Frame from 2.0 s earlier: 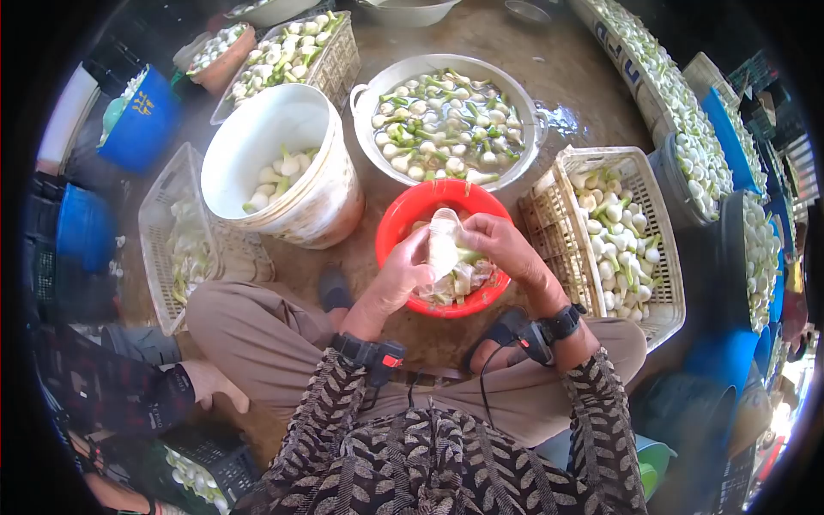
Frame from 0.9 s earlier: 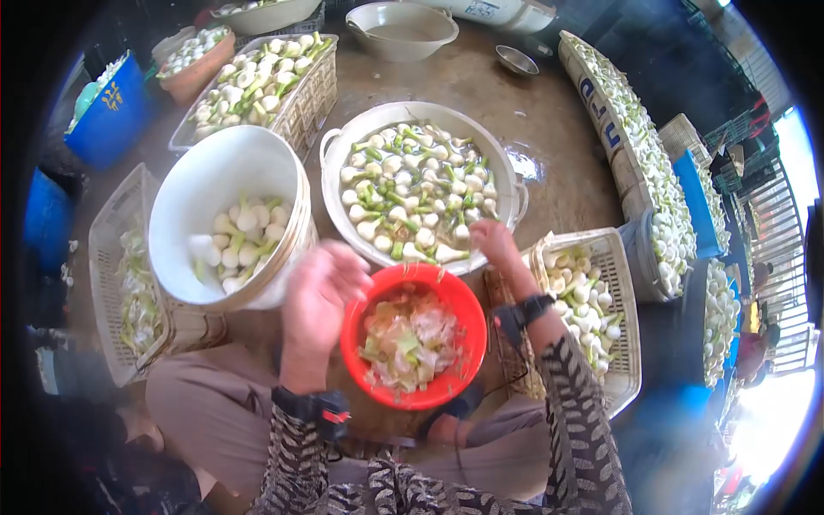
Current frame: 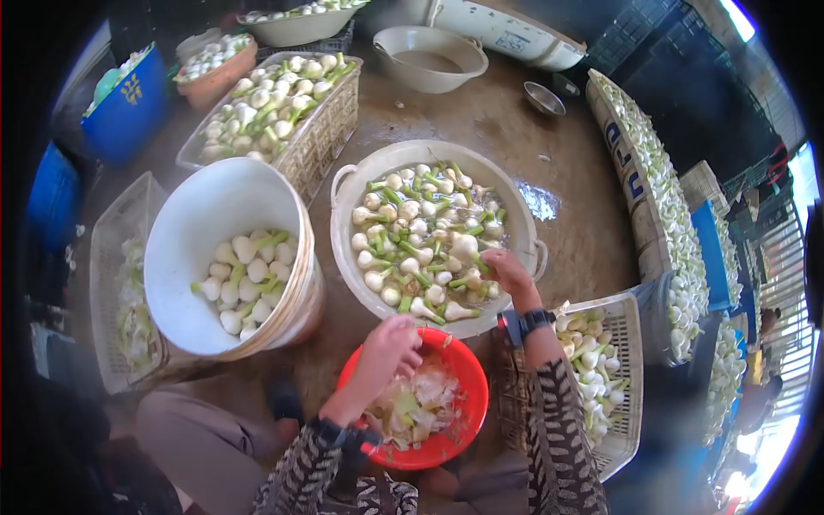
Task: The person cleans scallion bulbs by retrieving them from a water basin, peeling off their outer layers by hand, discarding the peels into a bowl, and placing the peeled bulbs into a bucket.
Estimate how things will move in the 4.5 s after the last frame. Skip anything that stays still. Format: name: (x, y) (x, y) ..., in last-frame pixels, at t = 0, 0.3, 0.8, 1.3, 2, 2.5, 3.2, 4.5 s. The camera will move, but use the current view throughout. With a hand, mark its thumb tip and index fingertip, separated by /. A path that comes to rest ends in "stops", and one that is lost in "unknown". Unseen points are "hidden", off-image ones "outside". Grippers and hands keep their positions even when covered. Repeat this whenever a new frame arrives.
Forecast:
white scallion bulb: (465, 248) (424, 358) (399, 431) (398, 448) (390, 472) (378, 454) (418, 446) hidden
left hand: (413, 327)/(415, 322) (411, 331)/(431, 338) (395, 414)/(402, 421) (397, 468)/(397, 453) (391, 480)/(395, 469) (373, 464)/(379, 429) (404, 435)/(417, 424) (404, 350)/(409, 344)
right hand: (482, 260)/(476, 257) (444, 364)/(443, 358) (414, 440)/(416, 443) (420, 441)/(424, 447) (457, 432)/(466, 412) (404, 457)/(404, 446) (433, 444)/(433, 433) (463, 243)/(467, 239)

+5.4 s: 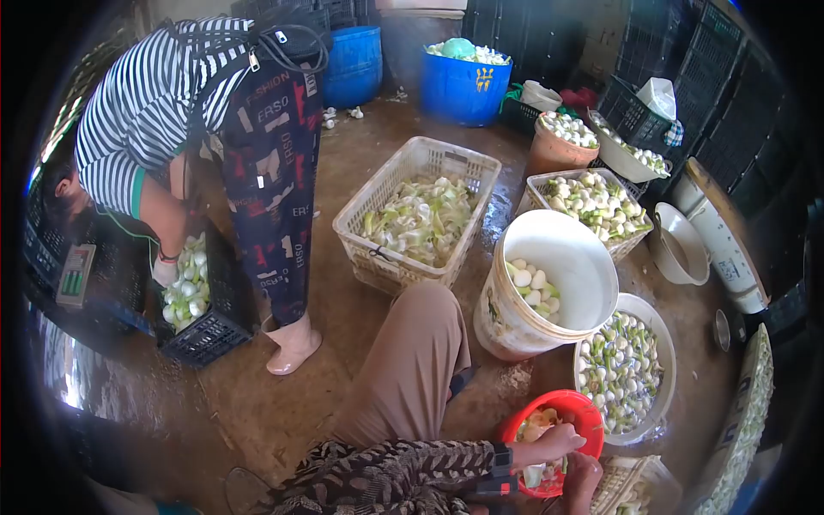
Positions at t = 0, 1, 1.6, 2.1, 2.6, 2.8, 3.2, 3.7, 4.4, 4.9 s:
white scallion bulb: hidden hidden hidden hidden hidden hidden hidden hidden (599, 420) (575, 442)
left hand: (583, 438)/(570, 445) (572, 444)/(582, 436) (574, 437)/(584, 438) (582, 433)/(591, 425) (563, 457)/(579, 447) (569, 455)/(585, 443) (596, 309)/(610, 329) (604, 400)/(601, 404) (598, 409)/(603, 418) (584, 434)/(577, 442)
right hand: (573, 454)/(571, 460) (580, 450)/(569, 452) (603, 456)/(605, 446) (591, 445)/(590, 446) (632, 456)/(627, 454) (600, 453)/(598, 462) (614, 434)/(612, 437) (626, 401)/(628, 399) (621, 426)/(621, 423) (583, 455)/(582, 458)

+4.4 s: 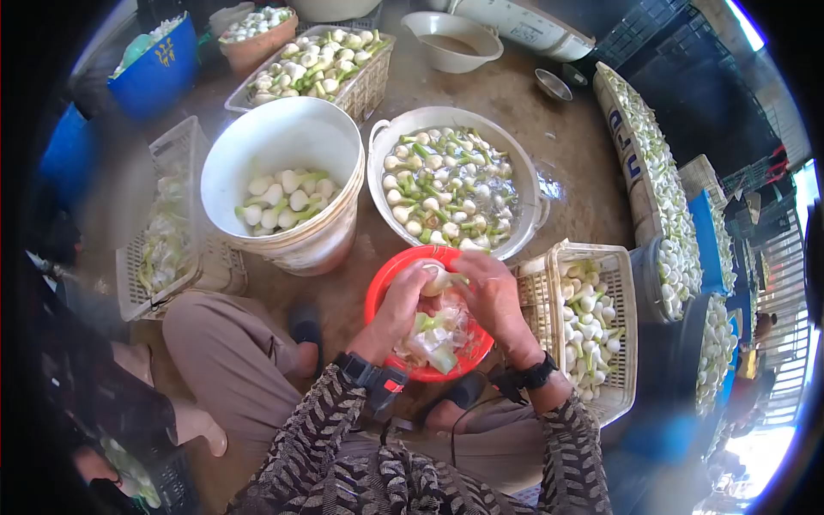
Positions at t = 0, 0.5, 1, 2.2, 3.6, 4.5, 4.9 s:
white scallion bulb: (434, 278) (428, 321) (432, 327) (423, 319) (473, 317) hidden hidden
white scallion bulb: hidden hidden hidden hidden hidden (475, 207) (458, 258)
left hand: (425, 265)/(443, 268) (431, 305)/(433, 316) (429, 325)/(441, 304) (412, 316)/(422, 296) (451, 287)/(454, 299) (437, 247)/(437, 241) (461, 248)/(458, 227)
right hand: (464, 270)/(462, 266) (450, 329)/(451, 333) (445, 318)/(443, 318) (452, 325)/(456, 319) (499, 329)/(497, 313) (477, 193)/(481, 193) (481, 228)/(468, 242)

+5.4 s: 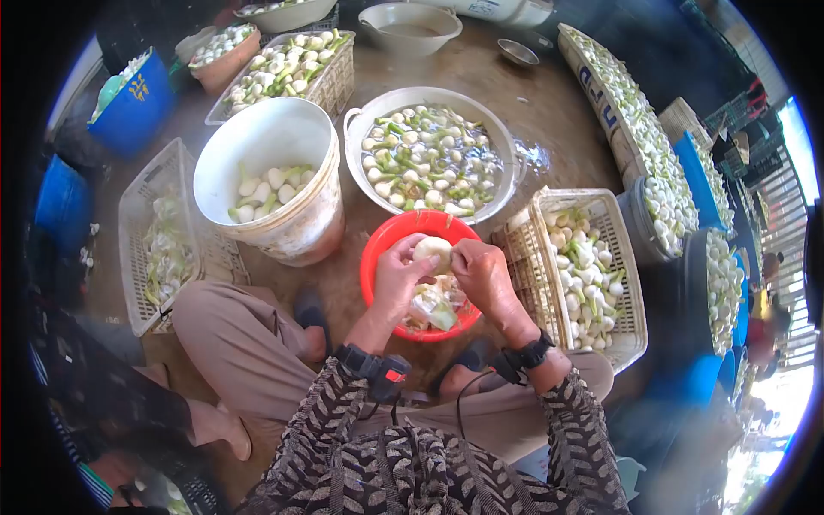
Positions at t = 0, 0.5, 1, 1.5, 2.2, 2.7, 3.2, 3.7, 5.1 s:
white scallion bulb: (433, 254) (407, 269) (420, 275) (421, 273) (409, 252) (252, 190) (252, 190) hidden hidden
white scallion bulb: hidden hidden hidden hidden hidden hidden hidden (432, 187) (414, 286)
left hand: (434, 254)/(431, 234) (396, 260)/(418, 255) (430, 279)/(440, 255) (435, 268)/(439, 255) (394, 240)/(407, 226) (395, 187)/(398, 177) (389, 186)/(391, 183) (434, 191)/(433, 177) (406, 268)/(431, 256)
right hand: (457, 251)/(461, 256) (453, 269)/(446, 257) (454, 268)/(453, 267) (452, 256)/(452, 257) (446, 252)/(446, 253) (457, 149)/(454, 152) (403, 148)/(413, 144) (443, 168)/(430, 188) (438, 277)/(436, 277)

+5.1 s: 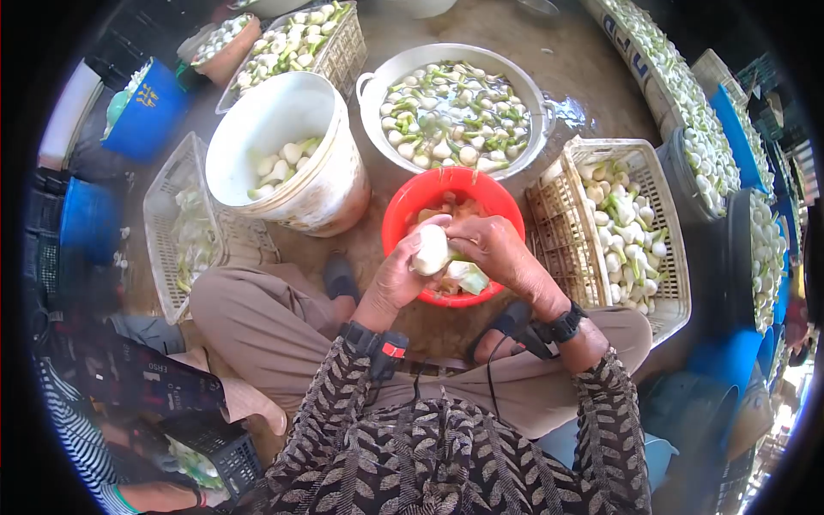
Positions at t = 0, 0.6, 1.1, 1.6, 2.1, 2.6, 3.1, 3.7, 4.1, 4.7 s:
white scallion bulb: (430, 248) (445, 241) (442, 232) (442, 237) (272, 131) hidden hidden hidden hidden hidden
white scallion bulb: hidden hidden hidden hidden hidden (423, 101) (433, 114) (441, 182) (432, 201) (434, 221)
left hand: (418, 230)/(448, 214) (459, 249)/(458, 219) (450, 246)/(438, 211) (446, 250)/(444, 219) (275, 154)/(299, 127) (405, 143)/(410, 140) (418, 130)/(410, 123) (434, 187)/(427, 170) (415, 206)/(425, 183) (419, 211)/(430, 204)
right hand: (454, 237)/(454, 237) (469, 221)/(470, 224) (455, 236)/(460, 233) (462, 228)/(454, 229) (474, 196)/(481, 203) (418, 97)/(418, 96) (435, 97)/(438, 114) (460, 187)/(465, 194) (487, 204)/(484, 205) (464, 241)/(464, 237)

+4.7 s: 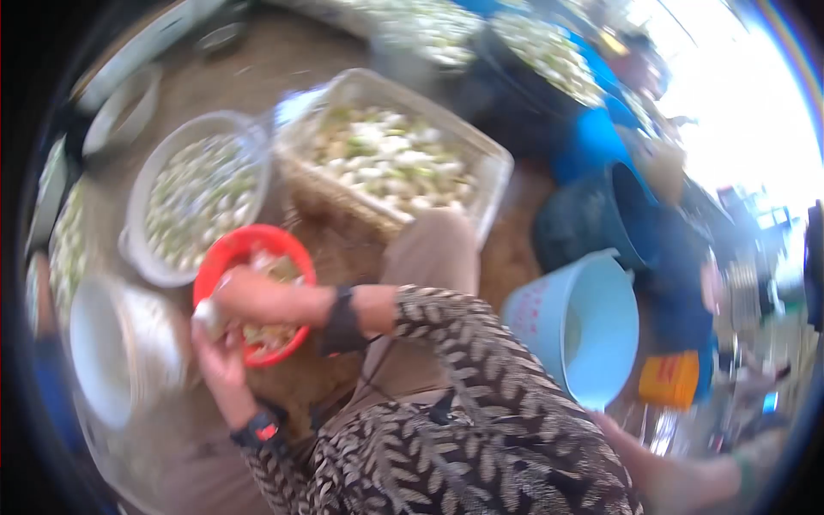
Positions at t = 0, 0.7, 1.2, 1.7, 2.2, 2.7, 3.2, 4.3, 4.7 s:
white scallion bulb: (209, 315) (228, 295) (228, 297) (210, 305) (230, 270) (240, 273) (75, 337) hidden hidden
white scallion bulb: hidden hidden hidden hidden hidden hidden hidden (183, 213) (203, 259)
left hand: (195, 319)/(202, 303) (227, 291)/(223, 271) (219, 289)/(224, 271) (206, 305)/(212, 284) (209, 258)/(222, 241) (245, 283)/(234, 255) (70, 325)/(61, 327) (171, 221)/(187, 215) (202, 264)/(194, 250)
right hand: (234, 309)/(233, 305) (238, 287)/(240, 282) (244, 278)/(240, 276) (256, 260)/(258, 258) (255, 282)/(260, 275) (256, 277)/(259, 270) (233, 267)/(233, 270) (189, 217)/(181, 200) (221, 255)/(225, 255)

